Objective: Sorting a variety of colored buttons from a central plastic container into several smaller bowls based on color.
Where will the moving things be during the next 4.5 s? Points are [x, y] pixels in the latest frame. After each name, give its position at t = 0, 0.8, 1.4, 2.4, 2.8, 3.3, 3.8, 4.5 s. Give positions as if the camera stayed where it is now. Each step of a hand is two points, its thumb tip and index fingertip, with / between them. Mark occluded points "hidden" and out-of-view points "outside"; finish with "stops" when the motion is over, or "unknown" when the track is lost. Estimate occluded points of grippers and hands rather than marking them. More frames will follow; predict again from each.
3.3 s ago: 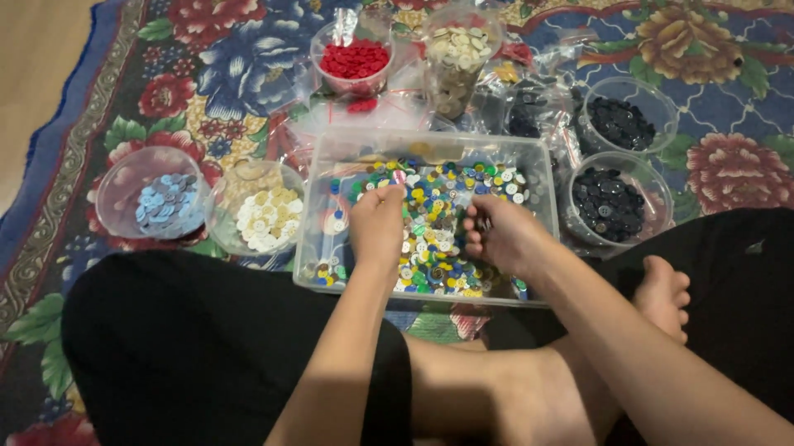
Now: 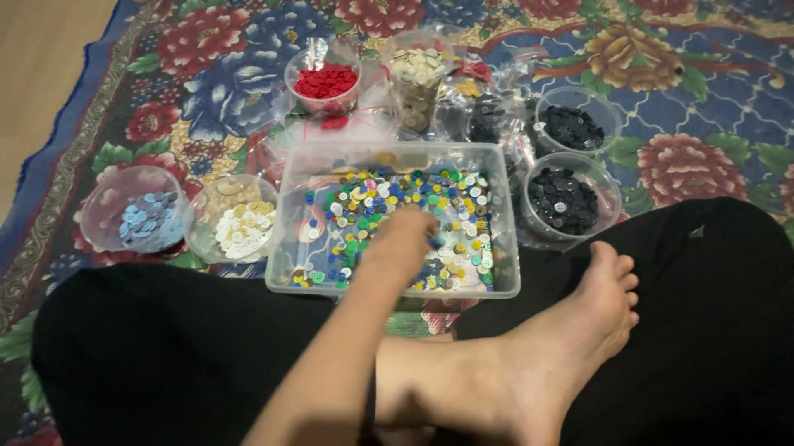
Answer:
left hand: [419, 247]/[431, 236] [376, 244]/[350, 247] [326, 204]/[314, 176] [376, 224]/[378, 215] [393, 238]/[388, 233] [383, 206]/[384, 215] [406, 233]/[413, 219] [381, 202]/[381, 200]
right hand: [791, 122]/[743, 120] [435, 252]/[455, 251] [440, 193]/[467, 166] [435, 223]/[420, 207] [409, 222]/[403, 215] [425, 194]/[424, 213] [421, 200]/[407, 223] [424, 198]/[432, 202]

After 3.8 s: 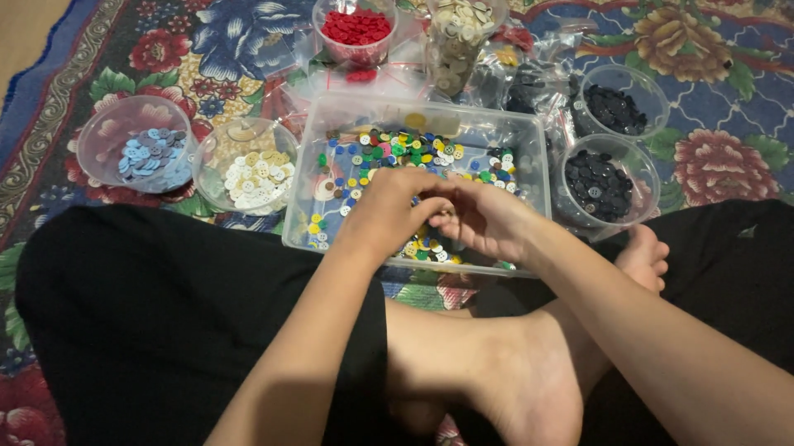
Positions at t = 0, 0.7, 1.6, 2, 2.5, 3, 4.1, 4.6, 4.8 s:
left hand: [442, 203]/[452, 189] [409, 168]/[409, 166] [402, 160]/[399, 158] [381, 152]/[392, 149] [382, 163]/[395, 160] [419, 185]/[418, 183] [372, 144]/[386, 161] [225, 126]/[252, 158] [193, 141]/[236, 160]
right hand: [455, 170]/[436, 194] [452, 169]/[459, 175] [497, 137]/[492, 141] [443, 178]/[445, 180] [445, 198]/[440, 193] [469, 164]/[469, 178] [446, 163]/[450, 177] [271, 129]/[273, 143] [229, 99]/[234, 119]

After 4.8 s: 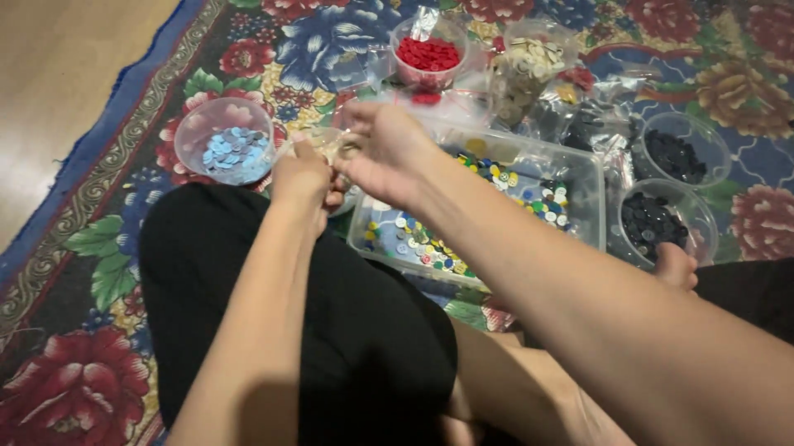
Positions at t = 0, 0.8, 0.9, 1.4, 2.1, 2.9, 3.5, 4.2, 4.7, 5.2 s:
white button: hidden hidden hidden hidden hidden hidden hidden hidden [548, 187] [441, 188]
left hand: [297, 138]/[329, 160] [298, 91]/[313, 117] [317, 87]/[326, 117] [485, 166]/[457, 135] [431, 192]/[435, 198] [445, 151]/[453, 157] [344, 149]/[356, 135] [410, 160]/[411, 152] [387, 140]/[372, 131] [442, 157]/[462, 167]
right hand: [346, 105]/[343, 122] [508, 193]/[499, 173] [500, 203]/[484, 182] [503, 208]/[503, 207] [507, 204]/[497, 196] [455, 167]/[451, 164] [561, 204]/[557, 186] [560, 204]/[554, 201] [552, 183]/[542, 187] [478, 179]/[478, 172]

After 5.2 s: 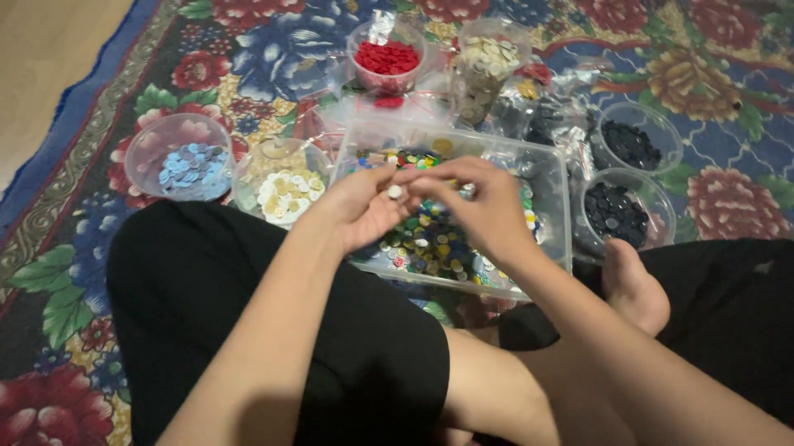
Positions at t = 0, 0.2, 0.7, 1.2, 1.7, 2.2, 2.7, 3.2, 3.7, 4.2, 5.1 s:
white button: hidden hidden hidden hidden hidden hidden hidden hidden [486, 204] [430, 186] hidden
left hand: [392, 162]/[414, 170] [300, 137]/[307, 124] [395, 183]/[407, 179] [436, 191]/[439, 186] [377, 161]/[386, 161] [327, 168]/[326, 152] [392, 181]/[411, 169] [413, 172]/[416, 166] [445, 187]/[449, 183] [427, 195]/[432, 183] [357, 169]/[371, 156]
right hand: [427, 182]/[428, 174] [510, 219]/[504, 217] [531, 225]/[522, 221] [477, 183]/[485, 172] [472, 200]/[467, 187] [525, 217]/[519, 219] [524, 204]/[520, 203] [515, 214]/[509, 211] [485, 189]/[485, 193] [443, 192]/[440, 174] [478, 194]/[468, 184]

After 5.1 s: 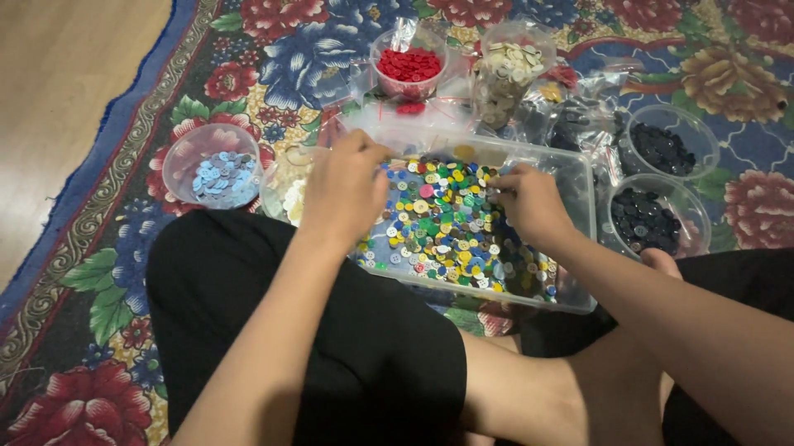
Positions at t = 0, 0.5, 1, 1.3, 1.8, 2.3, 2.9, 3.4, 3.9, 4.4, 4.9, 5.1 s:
cream button: hidden hidden hidden hidden hidden hidden hidden [480, 187] [427, 176] [404, 167] [394, 175] hidden
left hand: [378, 175]/[392, 161] [411, 201]/[422, 200] [424, 193]/[433, 184] [422, 192]/[430, 192] [305, 156]/[308, 157] [350, 160]/[356, 149] [392, 176]/[403, 179] [411, 186]/[411, 175] [425, 193]/[431, 187] [407, 163]/[421, 174] [388, 170]/[392, 176] [320, 162]/[327, 161]
right hand: [499, 198]/[489, 188] [491, 201]/[490, 197] [428, 183]/[432, 183] [429, 201]/[426, 203] [502, 204]/[496, 191] [521, 197]/[518, 189] [483, 185]/[478, 178] [489, 187]/[492, 189] [432, 178]/[436, 171] [409, 173]/[413, 157] [397, 180]/[396, 159] [467, 202]/[470, 188]

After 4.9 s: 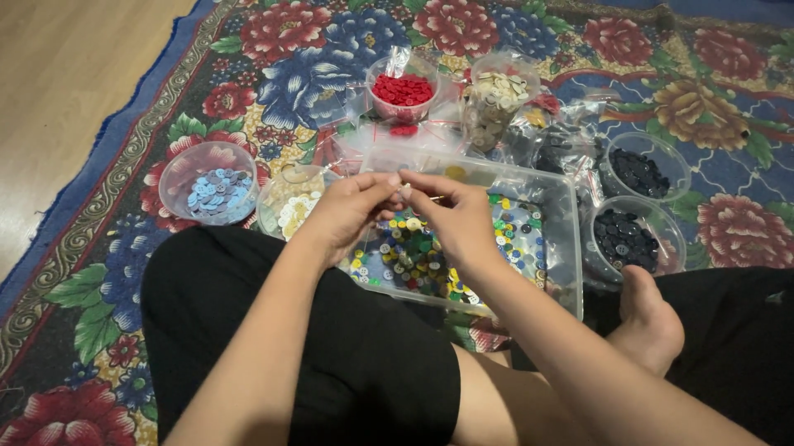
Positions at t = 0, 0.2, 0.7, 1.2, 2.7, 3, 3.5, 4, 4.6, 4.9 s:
white button: hidden hidden hidden hidden [517, 236] [495, 237] hidden hidden hidden hidden
left hand: [396, 184]/[399, 190] [331, 176]/[336, 175] [405, 209]/[419, 200] [459, 275]/[460, 259] [477, 240]/[487, 231] [485, 249]/[487, 235] [469, 258]/[475, 257] [469, 252]/[471, 262] [485, 245]/[482, 233] [458, 228]/[467, 228]
right hand: [406, 193]/[405, 173] [470, 215]/[472, 202] [532, 282]/[524, 264] [524, 273]/[522, 267] [522, 246]/[518, 245] [504, 241]/[504, 230] [516, 245]/[510, 230] [505, 240]/[503, 242] [500, 241]/[496, 241] [507, 240]/[506, 235]

